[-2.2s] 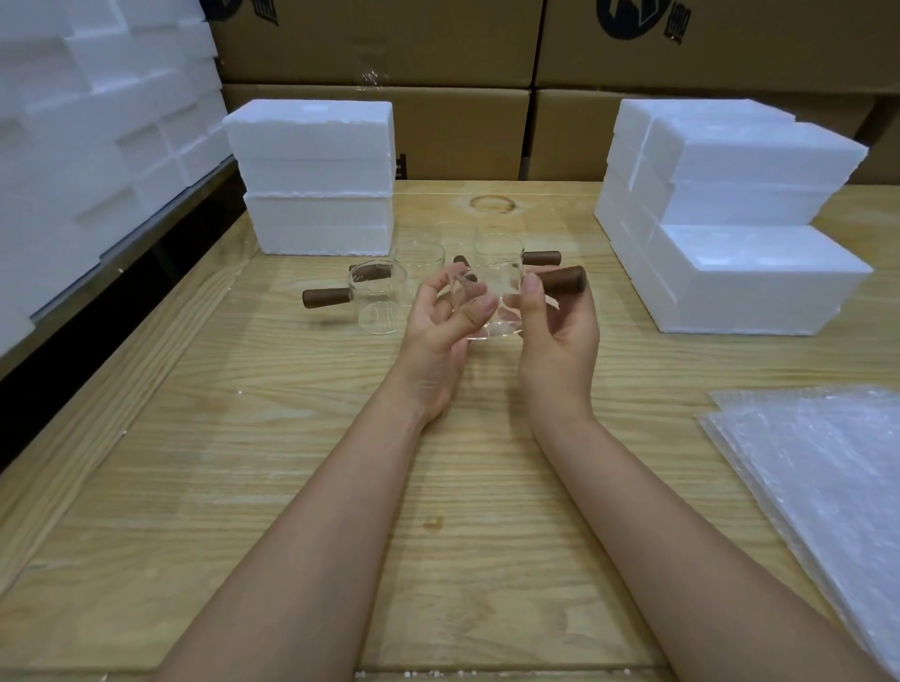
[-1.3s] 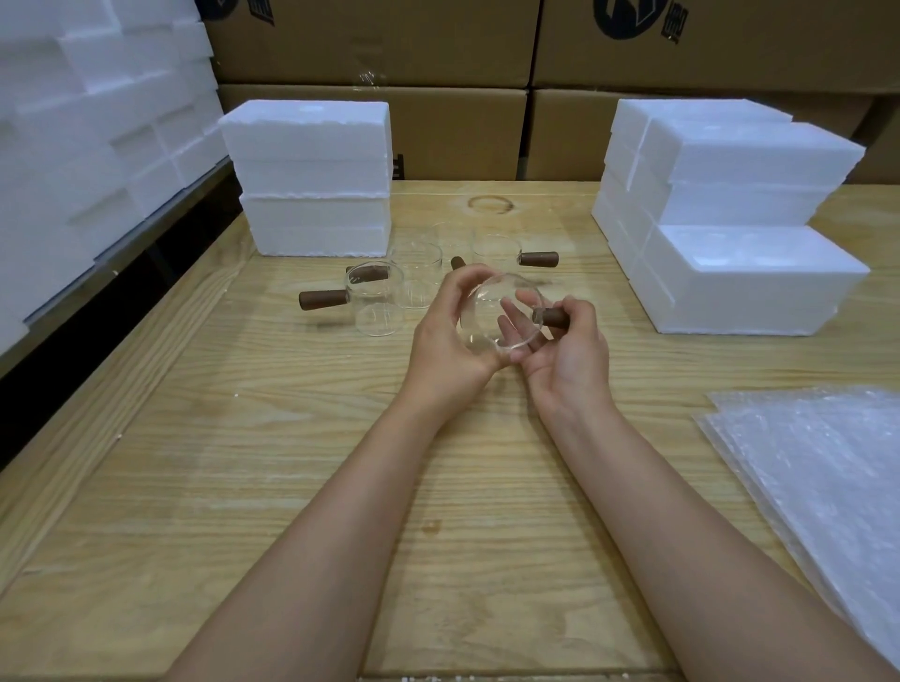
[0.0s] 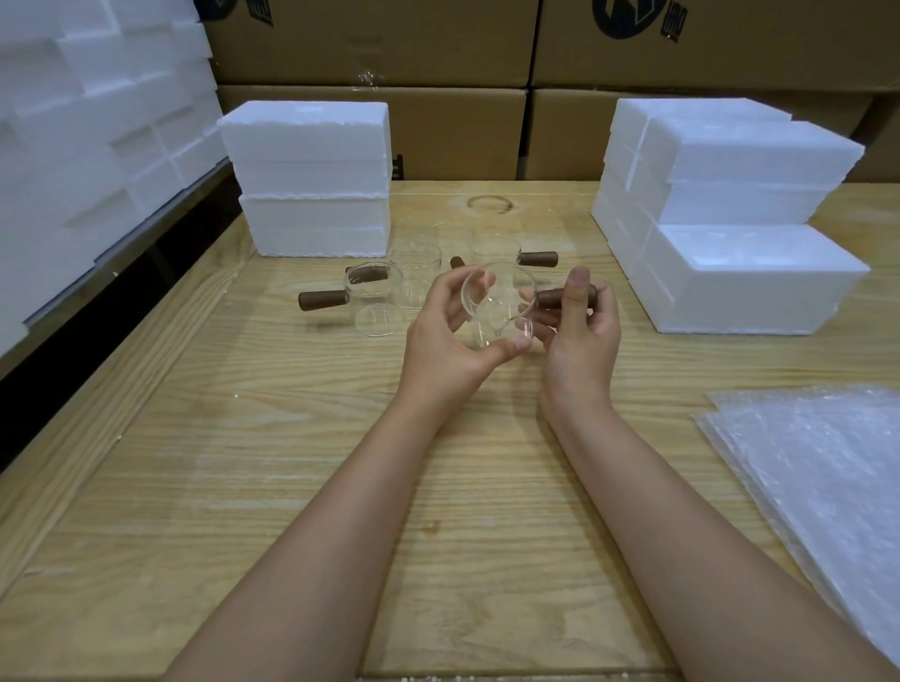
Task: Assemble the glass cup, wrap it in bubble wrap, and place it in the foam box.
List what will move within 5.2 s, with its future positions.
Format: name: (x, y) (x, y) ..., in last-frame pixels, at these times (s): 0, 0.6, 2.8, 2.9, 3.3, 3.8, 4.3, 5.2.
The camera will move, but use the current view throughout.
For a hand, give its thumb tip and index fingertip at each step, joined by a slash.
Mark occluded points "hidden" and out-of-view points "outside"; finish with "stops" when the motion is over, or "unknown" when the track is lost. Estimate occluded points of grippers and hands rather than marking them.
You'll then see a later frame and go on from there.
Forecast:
glass cup with wooden handle: (499, 302) (498, 304) (479, 346) (484, 351) (484, 351) (484, 351) (484, 351) (528, 420)
bubble wrap bag: (827, 492) (827, 492) (726, 267) (608, 240) (493, 295) (545, 305) (544, 299) (529, 302)
left hand: (526, 346)/(484, 277) (522, 343)/(483, 275) (494, 318)/(469, 273) (481, 313)/(473, 288) (433, 284)/(422, 279) (447, 312)/(474, 307) (455, 291)/(460, 234) (441, 293)/(436, 232)
right hand: (577, 266)/(558, 294) (566, 267)/(543, 288) (638, 308)/(617, 291) (551, 314)/(523, 307) (595, 277)/(574, 268) (640, 259)/(639, 235) (615, 350)/(598, 330) (599, 381)/(569, 378)

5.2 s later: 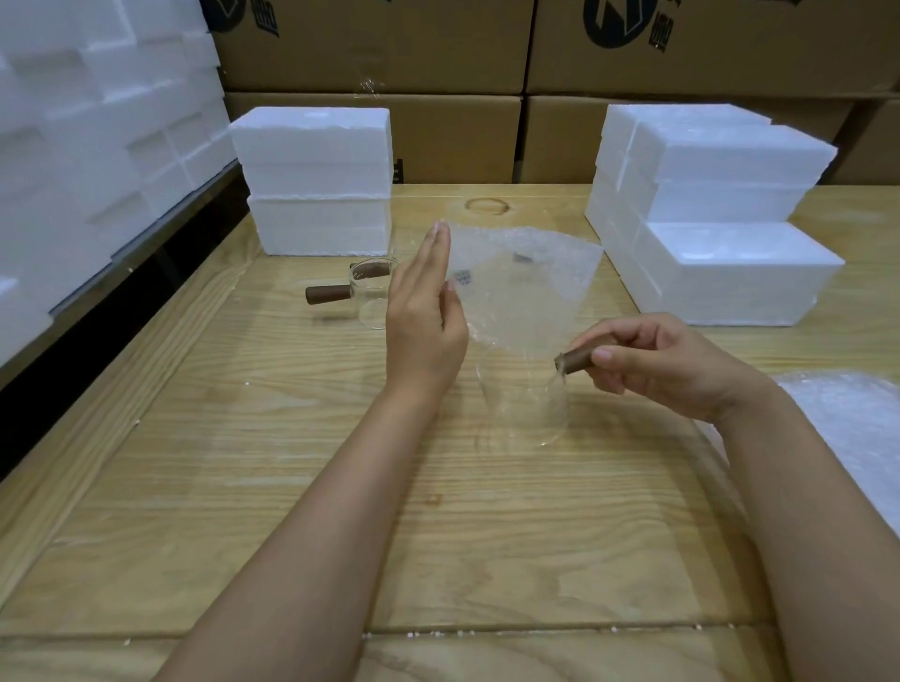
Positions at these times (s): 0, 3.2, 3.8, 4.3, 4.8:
glass cup with wooden handle: (523, 398) (497, 326) (453, 297) (510, 307) (522, 315)
bubble wrap bag: (523, 288) (515, 316) (496, 263) (567, 262) (557, 288)
left hand: (441, 285)/(437, 227) (495, 260)/(509, 260) (436, 263)/(472, 259) (517, 308)/(509, 301) (518, 296)/(509, 289)
right hand: (588, 362)/(561, 361) (517, 377)/(500, 371) (577, 279)/(531, 286) (614, 259)/(611, 299) (556, 288)/(568, 308)

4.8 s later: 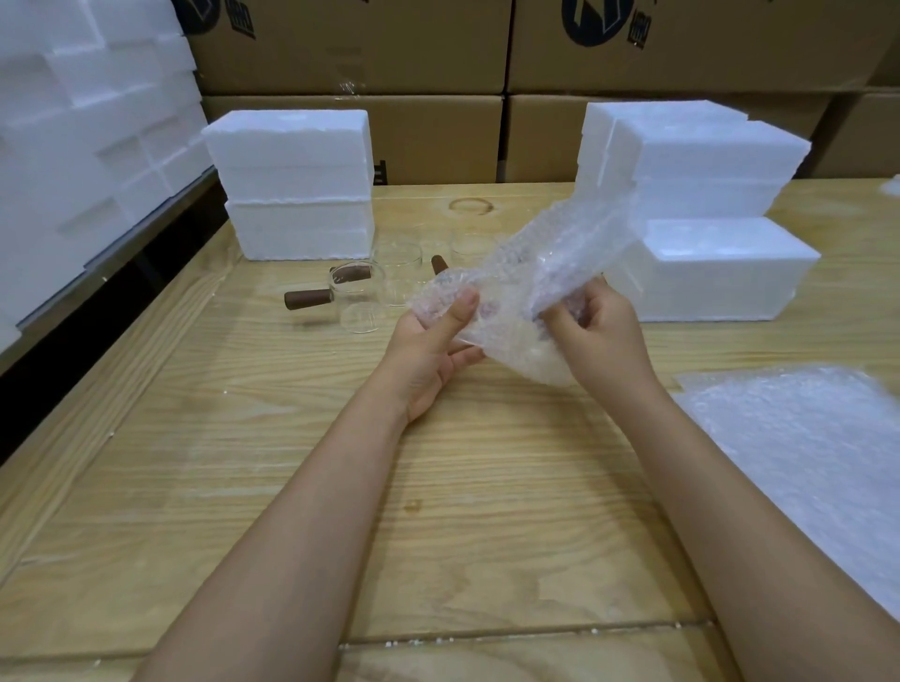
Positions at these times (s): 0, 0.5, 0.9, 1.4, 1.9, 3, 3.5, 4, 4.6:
glass cup with wooden handle: (499, 316) (488, 313) (489, 305) (489, 321) (490, 342) (490, 342) (522, 338) (496, 327) (496, 334)
bubble wrap bag: (534, 288) (538, 275) (540, 244) (535, 257) (512, 274) (494, 337) (530, 332) (497, 321) (497, 329)
left hand: (493, 298)/(488, 290) (495, 291)/(485, 279) (466, 297)/(479, 281) (437, 269)/(472, 293) (482, 339)/(497, 310) (488, 350)/(504, 308) (535, 351)/(529, 281) (484, 341)/(504, 283) (483, 341)/(505, 293)
right hand: (534, 289)/(546, 308) (570, 269)/(563, 297) (545, 283)/(545, 276) (544, 300)/(543, 302) (522, 296)/(538, 326) (507, 311)/(497, 326) (549, 318)/(553, 287) (501, 334)/(516, 283) (498, 330)/(515, 295)

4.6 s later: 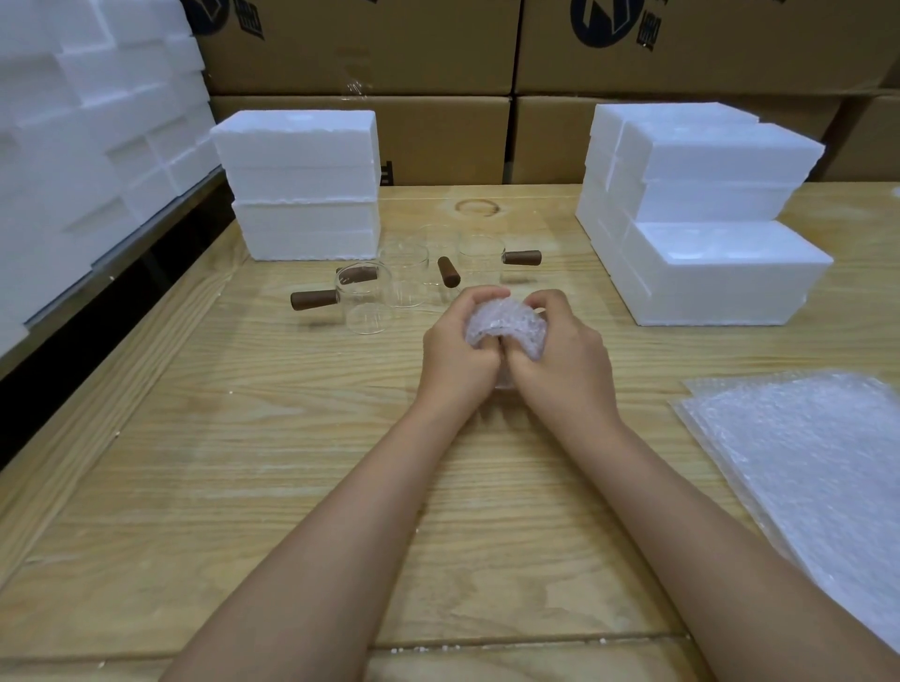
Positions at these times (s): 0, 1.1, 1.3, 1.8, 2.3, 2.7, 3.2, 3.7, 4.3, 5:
glass cup with wooden handle: (503, 337) (457, 312) (449, 310) (442, 313) stops
bubble wrap bag: (505, 332) (467, 309) (458, 309) (446, 312) stops
white foam box base: (727, 257) (727, 257) (727, 257) (727, 257) (724, 257) (728, 261) (644, 283) (620, 282) (494, 389) (475, 416)
white foam box lid: (719, 304) (719, 304) (719, 304) (719, 304) (719, 303) (725, 309) (643, 338) (608, 317) stops
left hand: (490, 343)/(513, 295) (483, 326)/(444, 284) (474, 327)/(422, 287) (533, 307)/(495, 253) (644, 294)/(606, 274) (653, 305)/(640, 289) (545, 310)/(565, 336) (506, 293)/(530, 314) (394, 347)/(353, 363) (367, 297)/(364, 318)
right hand: (505, 333)/(523, 297) (524, 309)/(518, 281) (523, 304)/(517, 289) (772, 225)/(768, 215) (867, 235)/(854, 267) (853, 253)/(823, 284) (770, 282)/(738, 304) (735, 295)/(716, 266) (591, 321)/(610, 320) (529, 300)/(528, 275)

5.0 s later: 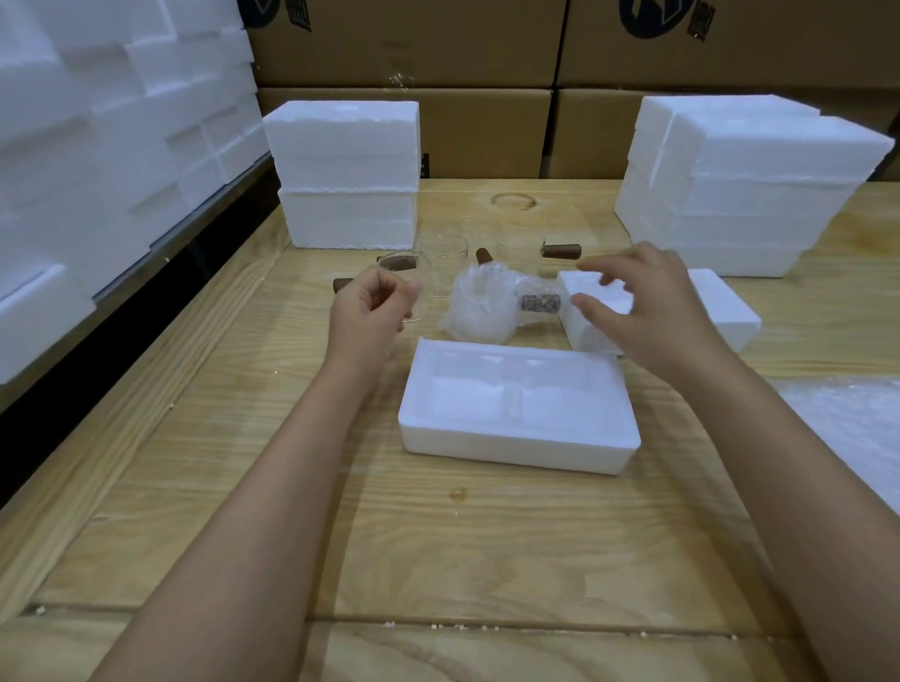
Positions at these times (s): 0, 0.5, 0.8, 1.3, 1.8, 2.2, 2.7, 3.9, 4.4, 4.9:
glass cup with wooden handle: (485, 302) (489, 301) (489, 286) (490, 271) (482, 290) (484, 284) (478, 340) (476, 359) stops
bubble wrap bag: (491, 301) (493, 299) (493, 286) (496, 271) (489, 289) (489, 284) (485, 338) (483, 359) stops
white foam box lid: (661, 309) (661, 309) (661, 309) (661, 309) (661, 309) (661, 309) (661, 309) (654, 309) (655, 189) (550, 220)
left hand: (410, 285)/(407, 305) (418, 276)/(462, 299) (419, 279)/(446, 284) (443, 314)/(443, 268) (444, 265)/(447, 277) (451, 275)/(447, 277) (448, 359)/(440, 320) (423, 345)/(455, 292) (426, 319)/(447, 288) (422, 276)/(456, 285)
right hand: (572, 292)/(571, 267) (538, 302)/(543, 290) (540, 293)/(551, 280) (548, 281)/(549, 273) (559, 263)/(586, 314) (557, 261)/(552, 303) (540, 349)/(548, 349) (644, 341)/(624, 309) (647, 273)/(659, 248) (590, 296)/(595, 264)

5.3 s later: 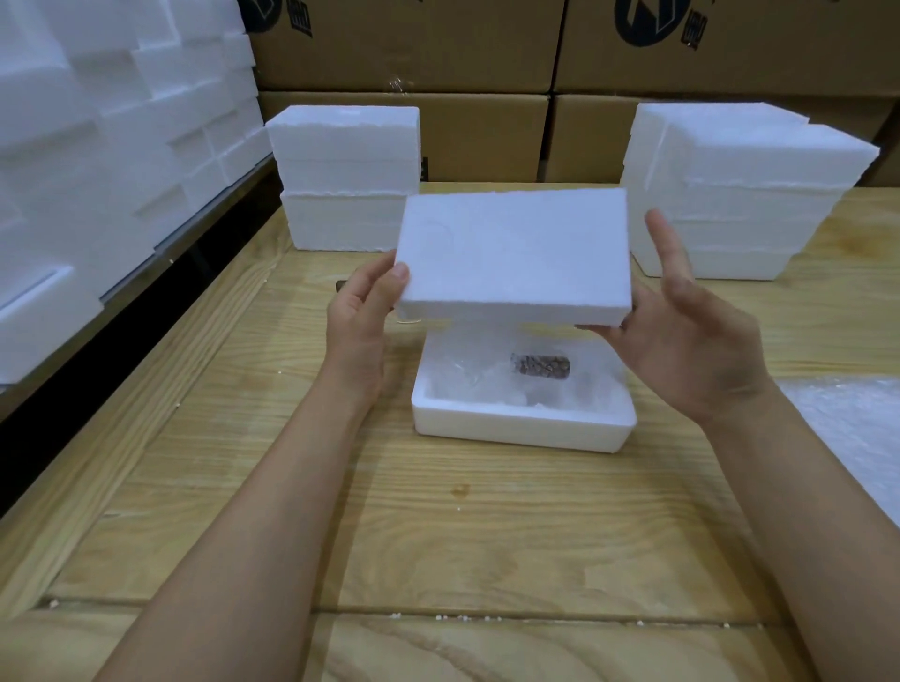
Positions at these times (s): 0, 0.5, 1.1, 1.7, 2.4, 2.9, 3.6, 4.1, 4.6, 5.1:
white foam box base: (523, 394) (523, 394) (523, 394) (525, 426) (434, 412) (320, 386) (300, 356) (308, 327) (331, 278) (338, 270)
white foam box lid: (515, 256) (540, 329) (532, 353) (537, 355) (435, 342) (305, 314) (283, 288) (294, 266) (324, 224) (333, 218)
glass cup with wooden handle: (404, 275) (404, 275) (404, 275) (404, 275) (404, 275) (399, 266) (456, 292) (497, 298) stops
glass cup with wooden handle: (443, 263) (443, 263) (443, 263) (443, 263) (443, 263) (460, 262) (480, 260) (496, 261) stops
glass cup with wooden handle: (474, 240) (474, 240) (474, 240) (474, 240) (474, 240) (479, 239) (486, 239) (494, 235) stops
glass cup with wooden handle: (519, 252) (519, 252) (519, 252) (519, 252) (519, 252) (514, 248) (537, 247) (547, 249) stops
left hand: (410, 271)/(408, 256) (422, 296)/(419, 307) (430, 307)/(431, 296) (458, 389)/(451, 304) (368, 417)/(368, 301) (253, 403)/(249, 287) (240, 367)/(230, 263) (258, 326)/(227, 231) (298, 279)/(286, 209) (305, 272)/(241, 200)
right hand: (641, 275)/(645, 211) (628, 309)/(601, 281) (612, 338)/(599, 324) (624, 329)/(603, 320) (548, 252)/(522, 247) (411, 277)/(401, 273) (467, 278)/(474, 300) (357, 356)/(358, 322) (357, 272)/(387, 265) (363, 270)/(387, 271)

